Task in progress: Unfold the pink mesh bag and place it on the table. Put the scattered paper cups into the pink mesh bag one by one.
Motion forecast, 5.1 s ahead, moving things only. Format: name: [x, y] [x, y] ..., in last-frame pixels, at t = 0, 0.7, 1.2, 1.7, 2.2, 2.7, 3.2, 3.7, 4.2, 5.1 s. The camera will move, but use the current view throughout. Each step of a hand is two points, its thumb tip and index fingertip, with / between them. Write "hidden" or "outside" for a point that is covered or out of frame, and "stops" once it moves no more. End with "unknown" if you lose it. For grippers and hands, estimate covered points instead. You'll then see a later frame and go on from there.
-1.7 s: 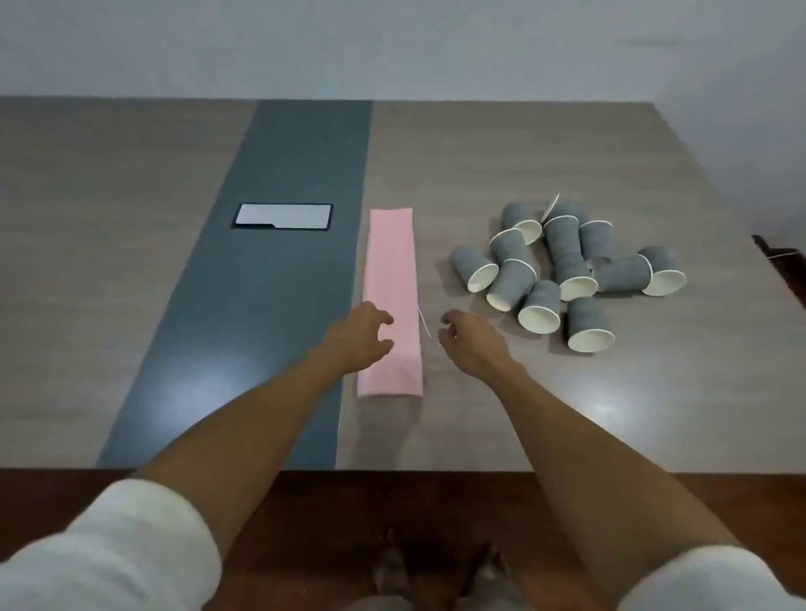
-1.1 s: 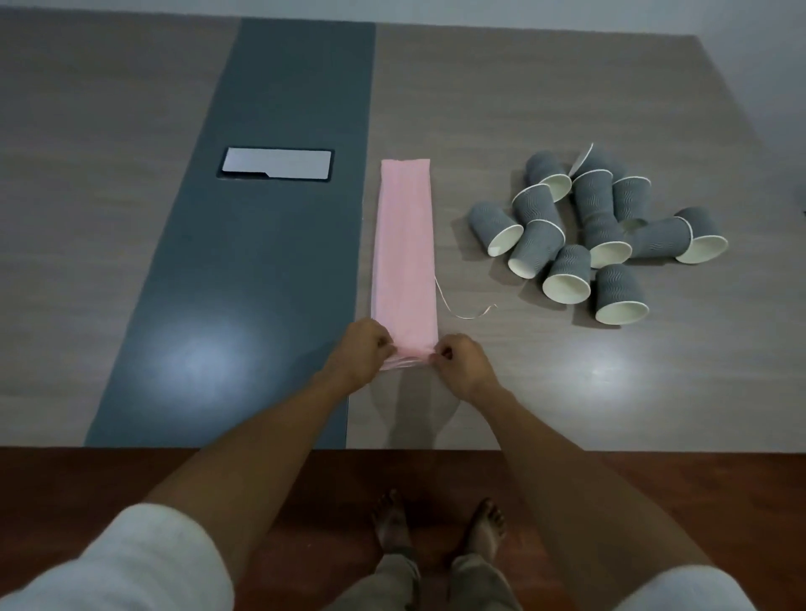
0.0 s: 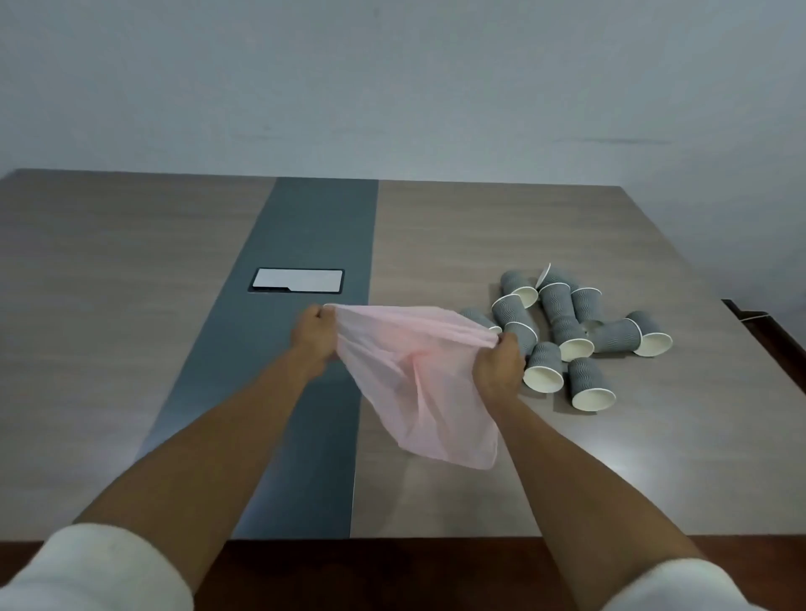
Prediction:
pink mesh bag: [418, 378] [433, 352] [435, 354] [416, 359] [426, 364] [433, 399] [404, 370] [416, 351] [407, 357] [413, 311]
left hand: [325, 313]/[334, 325] [329, 344]/[336, 339] [331, 353]/[342, 351] [321, 307]/[343, 308] [336, 333]/[339, 344] [379, 325]/[384, 331] [341, 309]/[340, 315] [330, 316]/[353, 296] [349, 343]/[334, 301] [375, 341]/[366, 280]
right hand: [493, 353]/[490, 345] [526, 360]/[533, 370] [540, 358]/[542, 359] [518, 362]/[497, 365] [530, 334]/[504, 327] [513, 328]/[482, 352] [461, 379]/[457, 380] [485, 332]/[482, 323] [459, 360]/[460, 343] [501, 308]/[493, 300]

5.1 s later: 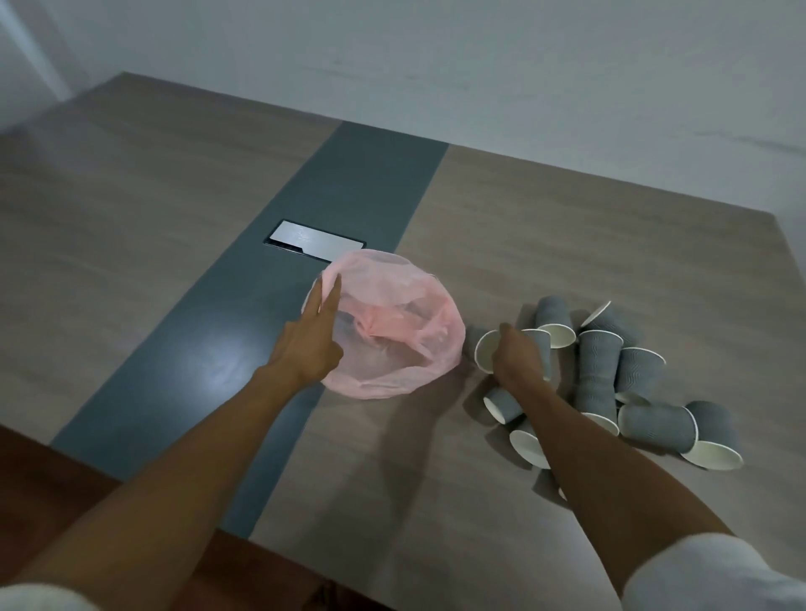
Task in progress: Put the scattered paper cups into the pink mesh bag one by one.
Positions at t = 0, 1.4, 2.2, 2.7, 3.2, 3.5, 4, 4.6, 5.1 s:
pink mesh bag: [390, 324] [421, 322] [427, 320] [411, 308] [401, 320] [435, 304] [496, 324] [499, 331] [510, 328]
gray paper cup: [487, 349] [466, 356] stops
gray paper cup: [538, 349] [494, 298] [492, 319] stops
gray paper cup: [504, 403] [504, 403] [521, 396] [384, 313] [463, 323] stops
gray paper cup: [554, 321] [554, 321] [554, 321] [554, 321] [554, 321] [554, 321] [566, 314] [556, 289] [475, 363]
left hand: [329, 347]/[337, 276] [367, 309]/[374, 264] [378, 308]/[371, 258] [354, 292]/[362, 248] [343, 292]/[349, 250] [370, 290]/[374, 245] [428, 320]/[421, 272] [435, 339]/[428, 276] [453, 347]/[445, 294]
right hand: [509, 347]/[505, 332] [501, 285]/[506, 290] [521, 378]/[527, 376] [402, 325]/[401, 334] [455, 357]/[458, 362] [512, 325]/[511, 327] [581, 335]/[579, 327] [588, 277]/[577, 285] [505, 350]/[503, 347]

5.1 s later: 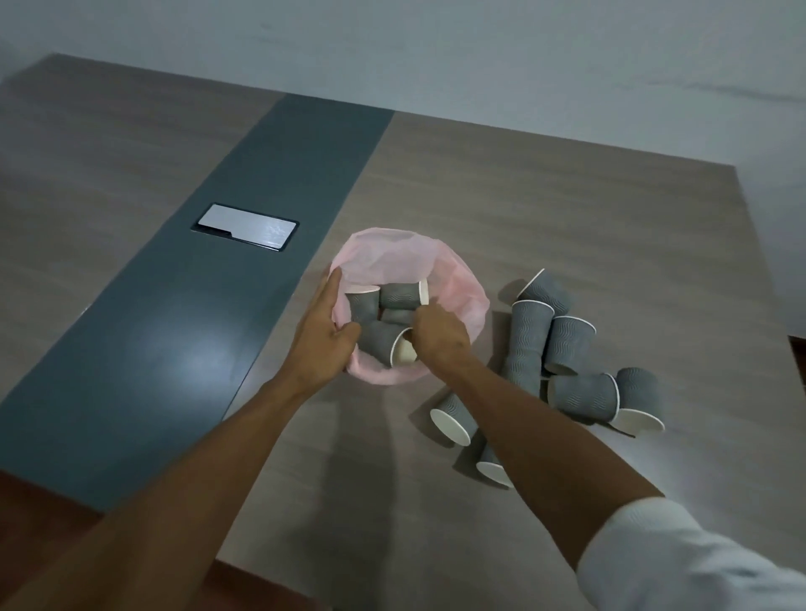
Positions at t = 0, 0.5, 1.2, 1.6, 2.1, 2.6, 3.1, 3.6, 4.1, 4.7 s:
gray paper cup: [385, 343] [400, 357] stops
gray paper cup: [455, 418] [455, 418] [390, 318] [397, 324] stops
gray paper cup: [543, 290] [543, 290] [543, 290] [537, 290] [489, 240] [393, 267] stops
gray paper cup: [530, 326] [530, 326] [530, 326] [530, 326] [530, 326] [530, 326] [522, 302] [368, 287] [362, 294] [362, 294]
gray paper cup: [521, 373] [521, 373] [521, 373] [521, 373] [521, 373] [521, 373] [521, 373] [521, 373] [519, 385] [434, 264]
left hand: [345, 328]/[337, 271] [343, 310]/[329, 254] [350, 307]/[344, 247] [357, 287]/[353, 244] [357, 274]/[370, 230] [373, 285]/[378, 208] [362, 265]/[373, 214] [347, 254]/[357, 215] [343, 273]/[352, 223] [340, 275]/[351, 218]
right hand: [418, 327]/[420, 324] [451, 435]/[464, 402] [429, 309]/[421, 299] [547, 292]/[529, 271] [516, 241]/[512, 243] [438, 271]/[423, 270] [519, 286]/[527, 288] [414, 295]/[399, 274] [511, 394]/[508, 353] [457, 265]/[450, 259]

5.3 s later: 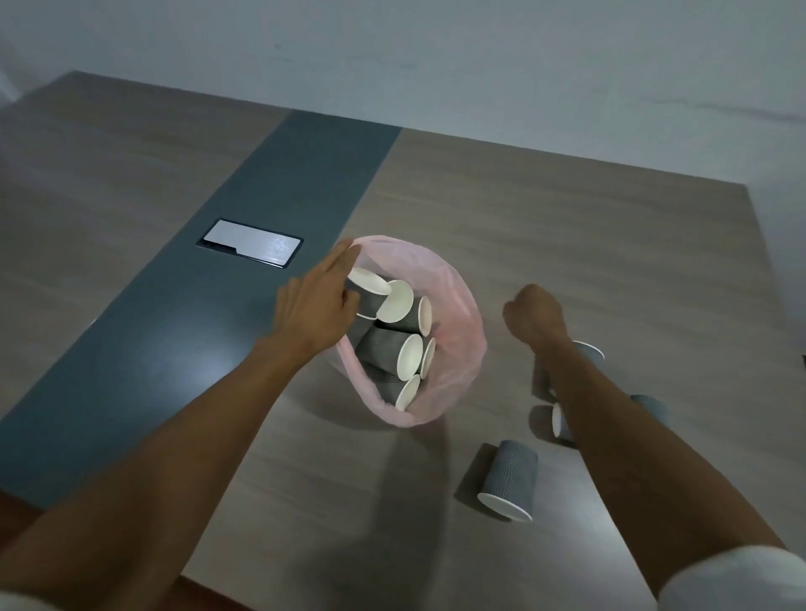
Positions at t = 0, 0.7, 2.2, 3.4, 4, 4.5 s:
pink mesh bag: [411, 330] [408, 329] [397, 333] [401, 303] [523, 302] [545, 326]
gray paper cup: [587, 354] [486, 278] [371, 310] hidden hidden hidden
gray paper cup: [562, 423] [562, 423] [428, 292] hidden hidden hidden
gray paper cup: [649, 408] [649, 408] [649, 408] [649, 408] [649, 408] [640, 429]
left hand: [346, 289]/[356, 245] [368, 251]/[386, 228] [355, 252]/[372, 235] [336, 234]/[354, 201] [441, 307]/[425, 232] [474, 320]/[477, 253]
right hand: [515, 310]/[519, 311] [497, 285]/[498, 288] [427, 299]/[445, 279] [472, 306]/[471, 303] [633, 298]/[648, 243] [648, 424]/[647, 407]

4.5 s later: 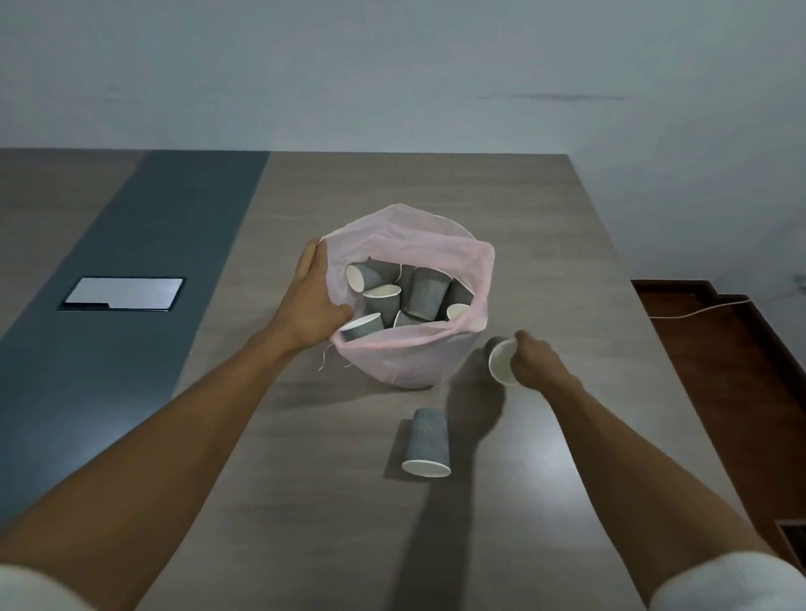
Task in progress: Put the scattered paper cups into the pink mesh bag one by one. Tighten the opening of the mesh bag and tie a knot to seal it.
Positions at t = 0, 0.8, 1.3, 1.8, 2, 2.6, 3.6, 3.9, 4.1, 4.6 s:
pink mesh bag: [411, 297] [403, 301] [396, 305] [395, 306] [394, 301] [393, 295] [374, 346] [396, 361] [420, 396] [448, 395]
gray paper cup: [504, 360] [397, 308] [397, 308] [397, 308] [397, 308] hidden hidden hidden hidden hidden
gray paper cup: [427, 442] [427, 442] [424, 415] [352, 313] [352, 313] hidden hidden hidden hidden hidden
left hand: [348, 307]/[337, 247] [345, 313]/[326, 263] [351, 337]/[325, 280] [348, 323]/[329, 269] [335, 310]/[323, 259] [271, 275]/[280, 268] [225, 286]/[216, 263] [172, 249]/[175, 274] [248, 256]/[233, 284] [436, 334]/[428, 328]
right hand: [521, 358]/[519, 345] [441, 406]/[428, 391] [444, 398]/[428, 395] [407, 297]/[400, 268] [459, 288]/[472, 271] [487, 247]/[495, 232] [530, 314]/[541, 283] [588, 285]/[580, 315] [574, 293]/[568, 323] [574, 273]/[572, 307]

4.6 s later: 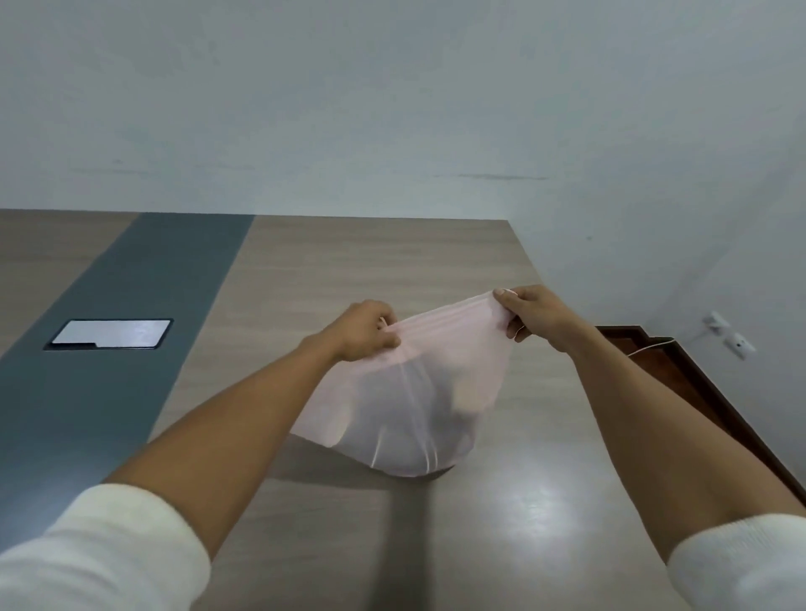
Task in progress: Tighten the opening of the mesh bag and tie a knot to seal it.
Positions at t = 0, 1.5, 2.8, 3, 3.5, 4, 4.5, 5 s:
pink mesh bag: [409, 391] [377, 384] [371, 396] [370, 399] [375, 400] [360, 409] [378, 412] [387, 397]
left hand: [398, 341]/[392, 337] [363, 310]/[335, 326] [378, 346]/[364, 360] [394, 357]/[386, 365] [392, 367]/[387, 378] [329, 381]/[314, 376] [389, 351]/[386, 357] [386, 342]/[369, 334]
right hand: [497, 291]/[499, 317] [399, 320]/[417, 328] [417, 349]/[419, 360] [409, 346]/[409, 361] [414, 335]/[408, 342] [372, 377]/[409, 345] [390, 384]/[400, 351] [405, 342]/[417, 332]

